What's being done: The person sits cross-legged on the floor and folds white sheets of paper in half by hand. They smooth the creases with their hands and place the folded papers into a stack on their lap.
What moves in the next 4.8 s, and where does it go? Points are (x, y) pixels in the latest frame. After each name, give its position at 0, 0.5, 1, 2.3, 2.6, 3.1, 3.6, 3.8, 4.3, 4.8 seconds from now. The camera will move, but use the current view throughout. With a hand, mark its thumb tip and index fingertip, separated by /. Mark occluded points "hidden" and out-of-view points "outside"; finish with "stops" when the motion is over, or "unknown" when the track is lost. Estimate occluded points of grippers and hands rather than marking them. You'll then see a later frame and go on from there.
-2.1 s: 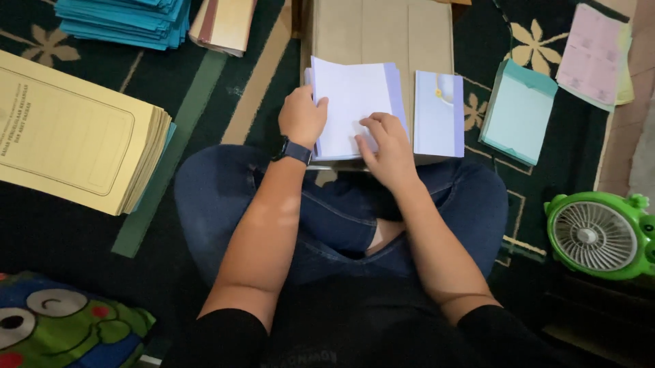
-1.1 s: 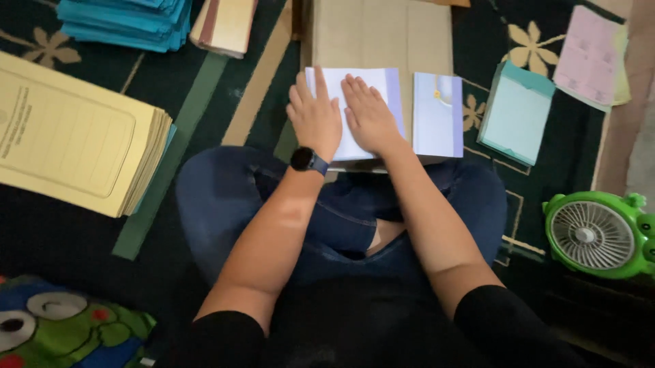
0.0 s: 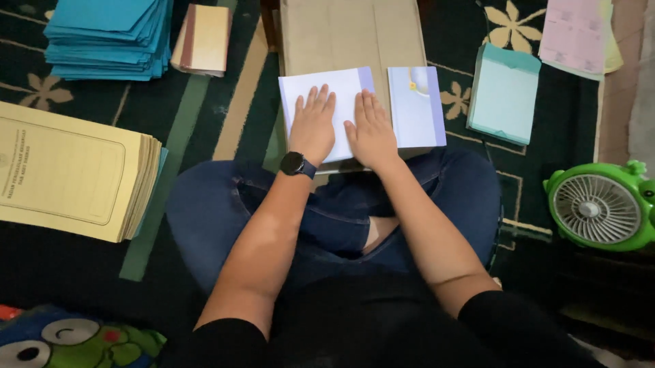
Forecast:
white and lavender folded card: (417, 106) (415, 104) (406, 94) (331, 113) stops
left hand: (321, 115)/(335, 94) (324, 113)/(333, 93) (345, 112)/(343, 101) (297, 105)/(275, 92) (298, 106)/(274, 93) (297, 105)/(277, 93) (294, 107)/(276, 94) (293, 106)/(276, 94) (303, 110)/(273, 91) (318, 105)/(327, 99)
right hand: (347, 120)/(358, 97) (400, 129)/(438, 103) (414, 110)/(427, 80) (337, 140)/(329, 113) (323, 118)/(316, 92) (326, 137)/(323, 110) (320, 128)/(323, 98) (329, 142)/(334, 112) (386, 106)/(396, 93) (391, 135)/(436, 99)

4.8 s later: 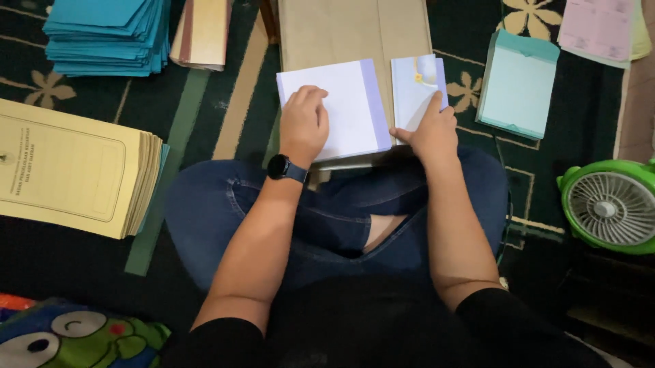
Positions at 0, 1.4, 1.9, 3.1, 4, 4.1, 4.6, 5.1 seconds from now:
white and lavender folded card: (419, 99) (333, 111) stops
left hand: (317, 103)/(327, 96) (296, 108)/(276, 91) (299, 106)/(288, 82) (358, 121)/(365, 119) (344, 105)/(341, 96) (334, 104)/(338, 103) (330, 106)/(339, 98) (387, 125)/(385, 131)
right hand: (394, 133)/(443, 95) (337, 139)/(332, 112) (319, 100)/(317, 73) (371, 122)/(365, 99) (405, 126)/(440, 104) (403, 128)/(439, 103) (404, 127)/(445, 103) (408, 132)/(449, 90)

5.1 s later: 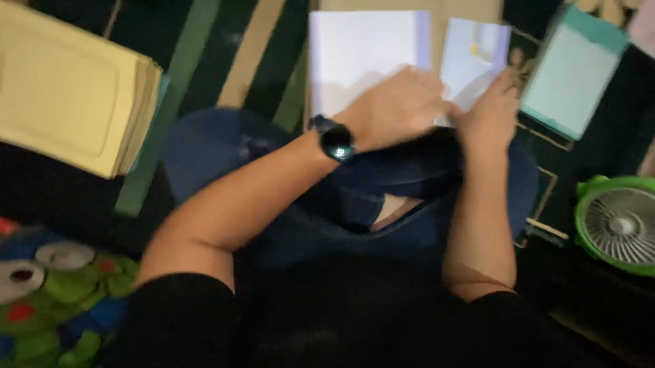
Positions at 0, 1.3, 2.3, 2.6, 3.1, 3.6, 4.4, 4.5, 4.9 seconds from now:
white and lavender folded card: (473, 72) (362, 69) (365, 69) (373, 74) stops
left hand: (442, 106)/(438, 112) (361, 82)/(345, 45) (315, 47)/outside (325, 51)/(315, 8) (343, 54)/(338, 18) (340, 62)/(344, 28) (338, 63)/(339, 28) (352, 60)/(357, 38) (359, 62)/(371, 47)
right hand: (447, 111)/(510, 71) (390, 99)/(399, 69) (418, 89)/(435, 66) (402, 89)/(420, 57) (363, 101)/(366, 63) (359, 70)/(360, 33) (367, 84)/(377, 50) (367, 85)/(378, 50) (447, 85)/(458, 78)

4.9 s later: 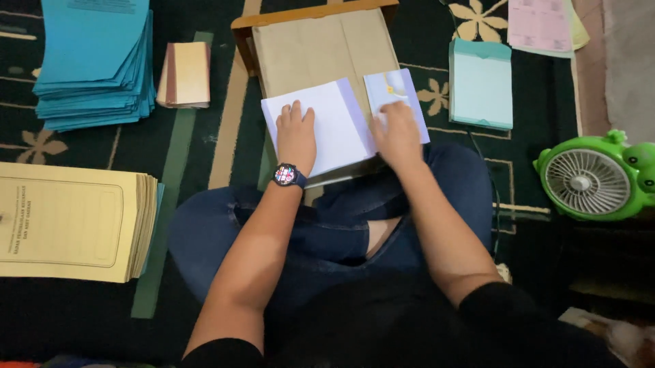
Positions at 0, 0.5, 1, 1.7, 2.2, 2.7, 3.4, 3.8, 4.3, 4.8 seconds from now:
white and lavender folded card: (395, 104) (393, 107) (384, 106) (316, 128) stops
left hand: (305, 124)/(310, 112) (302, 122)/(308, 113) (299, 122)/(306, 112) (279, 128)/(276, 132) (277, 116)/(254, 96) (287, 119)/(277, 98) (282, 125)/(275, 99) (322, 129)/(317, 105) (327, 134)/(313, 112) (325, 135)/(314, 113)
right hand: (375, 119)/(381, 112) (381, 139)/(416, 113) (395, 127)/(406, 105) (299, 169)/(302, 150) (307, 150)/(301, 125) (298, 127)/(294, 102) (312, 121)/(311, 96) (340, 133)/(344, 108) (339, 132)/(344, 108) (381, 140)/(421, 106)

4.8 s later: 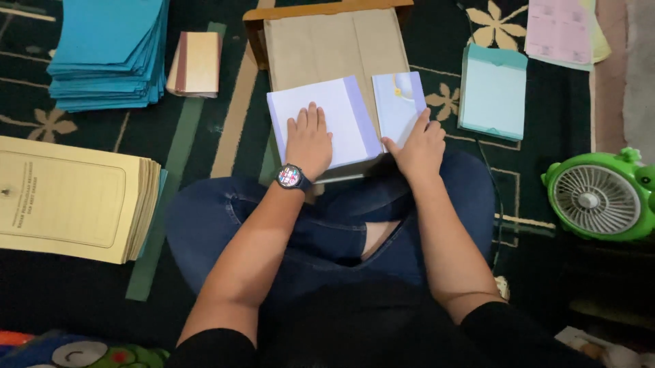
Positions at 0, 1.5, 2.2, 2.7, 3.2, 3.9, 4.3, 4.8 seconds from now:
white and lavender folded card: (400, 110) (322, 127) stops
white and lavender folded card: hidden (401, 112) (401, 112) (401, 112) (401, 112) (401, 112) (400, 110) (389, 101)
left hand: (330, 133)/(320, 110) (293, 121)/(277, 121) (293, 117)/(277, 96) (289, 115)/(279, 95) (291, 116)/(278, 96) (332, 134)/(322, 110) (318, 128)/(323, 112) (318, 129)/(322, 115)
right hand: (386, 141)/(429, 110) (324, 149)/(318, 127) (315, 132)/(305, 107) (321, 142)/(309, 116) (345, 128)/(358, 106) (372, 126)/(382, 114) (383, 145)/(422, 115) (403, 128)/(407, 103)

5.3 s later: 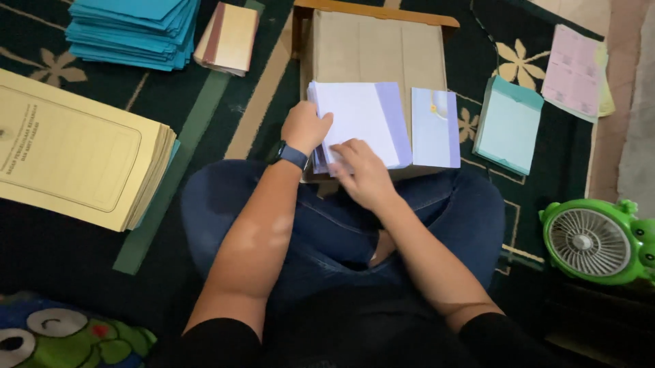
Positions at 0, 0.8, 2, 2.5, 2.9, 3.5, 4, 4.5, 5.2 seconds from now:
white and lavender folded card: (436, 128) (436, 128) (436, 128) (436, 128) (436, 128) (452, 127) (377, 124) (361, 125) (358, 126)
left hand: (332, 115)/(320, 122) (333, 107)/(326, 75) (325, 110)/(321, 86) (364, 120)/(357, 90) (370, 125)/(363, 101) (367, 126)/(362, 103) (350, 101)/(336, 117) (327, 111)/(315, 104) (334, 110)/(330, 85)
right hand: (331, 166)/(330, 148) (354, 156)/(349, 130) (369, 129)/(373, 105) (387, 138)/(391, 112) (396, 139)/(398, 123) (418, 158)/(462, 141) (353, 160)/(348, 141) (354, 139)/(351, 125) (346, 110)/(344, 85)

